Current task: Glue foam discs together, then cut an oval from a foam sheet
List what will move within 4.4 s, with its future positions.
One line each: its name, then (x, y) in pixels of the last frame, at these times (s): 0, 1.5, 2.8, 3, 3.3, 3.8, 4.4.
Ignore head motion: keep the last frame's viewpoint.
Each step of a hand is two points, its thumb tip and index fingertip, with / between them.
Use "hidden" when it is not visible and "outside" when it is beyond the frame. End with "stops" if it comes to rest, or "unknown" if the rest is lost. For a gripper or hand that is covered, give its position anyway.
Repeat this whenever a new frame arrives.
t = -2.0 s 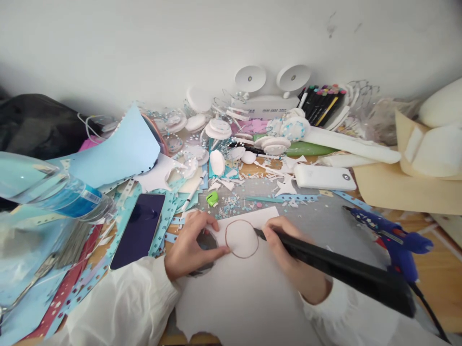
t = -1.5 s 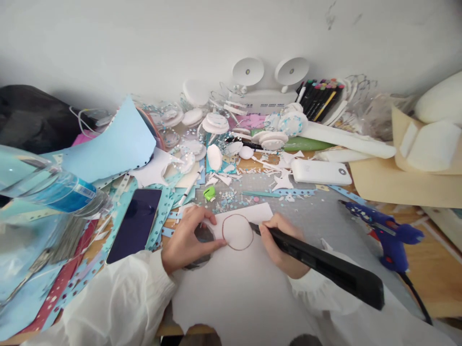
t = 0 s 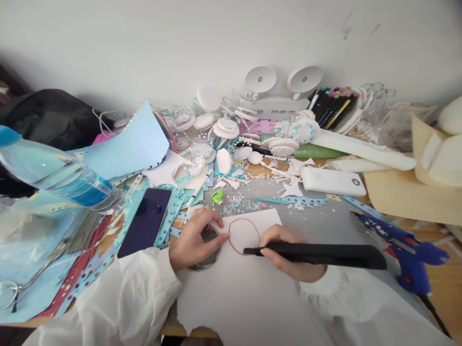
black utility knife: (316, 254) (318, 263) (307, 272) (308, 276) (306, 296) (306, 294) (317, 244)
right hand: (263, 247)/(264, 248) (262, 263)/(261, 263) (248, 248)/(253, 250) (247, 250)/(255, 253) (243, 253)/(248, 260) (248, 263)/(252, 273) (264, 238)/(272, 239)

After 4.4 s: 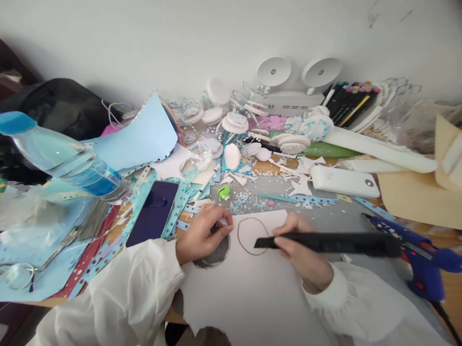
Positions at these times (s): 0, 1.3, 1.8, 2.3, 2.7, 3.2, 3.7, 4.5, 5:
black utility knife: (328, 243) (299, 292) (303, 295) (313, 284) (333, 273) (316, 244) (314, 257) (300, 279) (316, 237)
right hand: (272, 234)/(280, 237) (245, 243)/(252, 253) (247, 246)/(253, 254) (252, 244)/(256, 252) (265, 234)/(272, 236) (257, 219)/(269, 220) (254, 230)/(264, 234) (244, 239)/(256, 243) (264, 209)/(265, 205)

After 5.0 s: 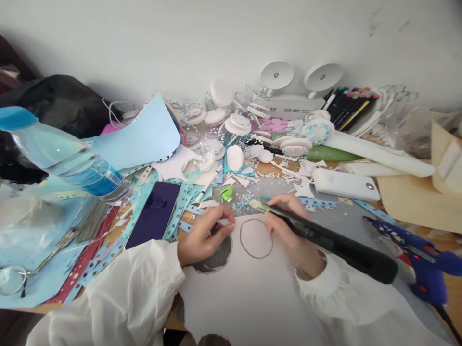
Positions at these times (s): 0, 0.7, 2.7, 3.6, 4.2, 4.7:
black utility knife: (325, 239) (301, 239) (388, 328) (327, 223) (327, 226) (326, 230)
white foam sheet with drawn oval: (250, 287) (248, 286) (265, 294) (259, 291) (259, 296) (259, 297)
left hand: (232, 224)/(233, 224) (232, 225)/(234, 226) (262, 239)/(241, 222) (259, 248)/(236, 235) stops
right hand: (270, 211)/(271, 206) (253, 218)/(255, 217) (324, 256)/(325, 254) (277, 215)/(286, 223) (275, 219)/(283, 225) (270, 223)/(280, 226)

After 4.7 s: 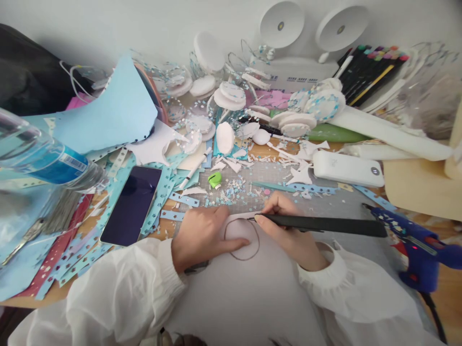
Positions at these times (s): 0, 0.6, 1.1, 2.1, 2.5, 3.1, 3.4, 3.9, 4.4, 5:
black utility knife: (320, 225) (330, 241) (345, 252) (340, 270) (340, 277) (347, 273) (362, 266) (328, 255) (333, 262) (332, 263)
white foam sheet with drawn oval: (242, 289) (242, 293) (243, 292) (240, 281) (241, 280) (241, 281) (247, 268) (241, 267) (241, 269) (240, 272)
left hand: (246, 239)/(222, 225) (248, 243)/(222, 226) (247, 244)/(221, 228) (240, 228)/(215, 219) (242, 227)/(216, 218) (241, 224)/(217, 218) (237, 213)/(216, 210) stops
right hand: (258, 215)/(269, 218) (266, 217)/(283, 232) (275, 218)/(288, 235) (272, 225)/(264, 223) (267, 225)/(259, 226) (272, 222)/(263, 230) (269, 216)/(259, 218) (266, 214)/(258, 218) (270, 216)/(260, 221) (265, 216)/(258, 222)

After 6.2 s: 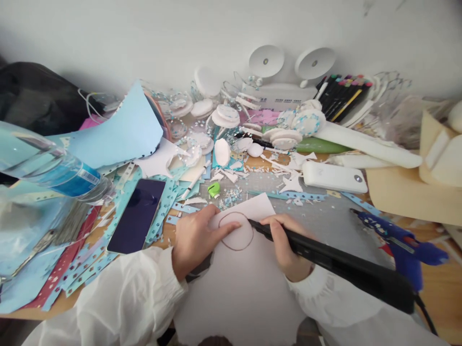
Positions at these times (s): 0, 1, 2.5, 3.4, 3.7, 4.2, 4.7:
black utility knife: (331, 259) (355, 258) (319, 260) (311, 275) (322, 270) (297, 286) (284, 292)
white foam sheet with drawn oval: (240, 275) (266, 278) (278, 260) stops
left hand: (234, 221)/(216, 220) (243, 230)/(233, 237) (234, 249)/(219, 256) (235, 244)/(218, 255) (235, 246)/(220, 256) (235, 245)/(222, 254) (233, 241)/(221, 255)
right hand: (272, 220)/(261, 227) (277, 224)/(276, 218) (252, 225)/(262, 235) (249, 234)/(256, 234) (258, 232)/(267, 237) (248, 242)/(256, 247) (239, 240)/(245, 242)

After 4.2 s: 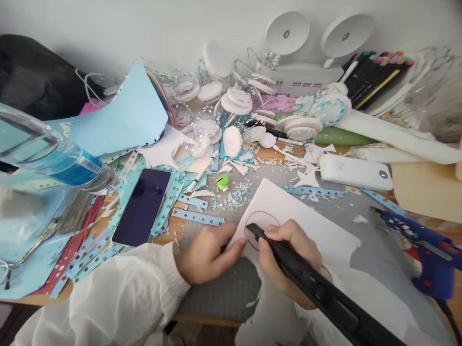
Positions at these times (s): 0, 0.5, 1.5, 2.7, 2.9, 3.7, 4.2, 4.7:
black utility knife: (321, 293) (304, 297) (336, 284) (344, 267) (345, 269) (347, 274) (354, 273) (355, 275)
right hand: (262, 241)/(272, 246) (251, 237)/(258, 240) (258, 230)/(267, 235) (264, 237)/(270, 236) (263, 237)/(269, 234) (265, 242)/(267, 239) (270, 245)/(272, 245) (271, 248)/(272, 249)

